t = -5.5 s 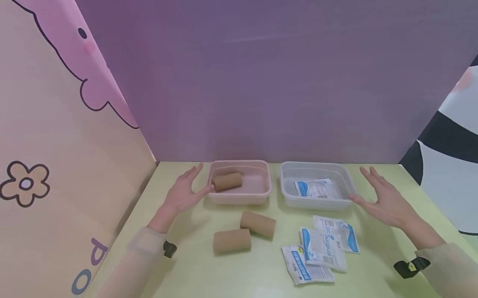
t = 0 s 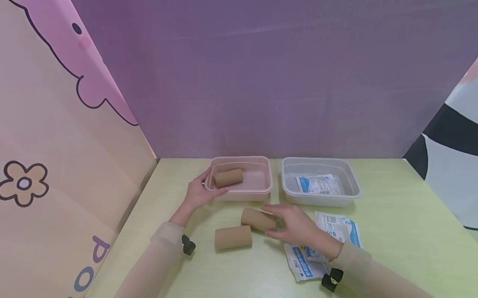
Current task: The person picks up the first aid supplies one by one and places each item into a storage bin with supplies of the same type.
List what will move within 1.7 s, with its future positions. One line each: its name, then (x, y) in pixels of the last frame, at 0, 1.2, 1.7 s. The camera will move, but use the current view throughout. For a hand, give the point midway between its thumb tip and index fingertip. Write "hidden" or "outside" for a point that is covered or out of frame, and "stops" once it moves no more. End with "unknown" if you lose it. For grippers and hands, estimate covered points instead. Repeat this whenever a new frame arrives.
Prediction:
tan bandage roll: (258, 219) (258, 218) (260, 199)

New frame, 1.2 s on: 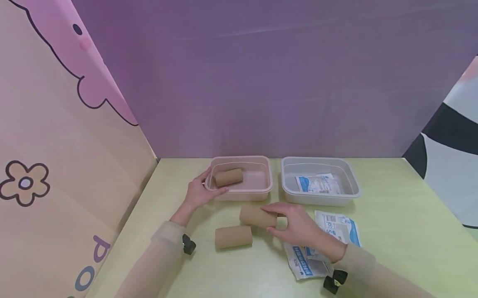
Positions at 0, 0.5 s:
tan bandage roll: (258, 218) (260, 199)
right hand: (272, 214) (274, 201)

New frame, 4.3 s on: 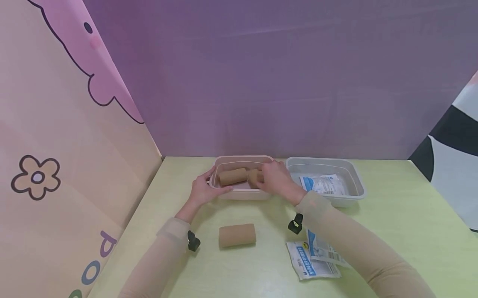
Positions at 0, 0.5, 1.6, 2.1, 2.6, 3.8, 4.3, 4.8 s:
tan bandage roll: (238, 235) (238, 235) (238, 235) (238, 235) (238, 235) (237, 235) (237, 235) (239, 217)
right hand: (267, 178) (256, 182) (244, 206) (241, 217) (239, 223) (239, 232) (240, 231) (244, 216)

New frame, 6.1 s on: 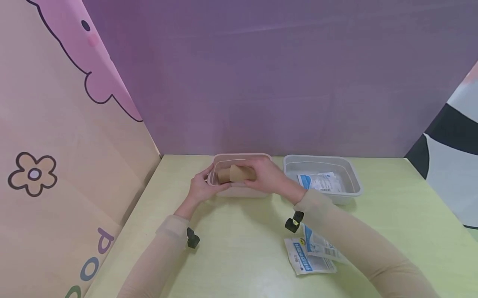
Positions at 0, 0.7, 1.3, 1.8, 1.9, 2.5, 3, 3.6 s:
right hand: (248, 171) (247, 171) (246, 175) (244, 175) (245, 175) (249, 171) (254, 169) (262, 167)

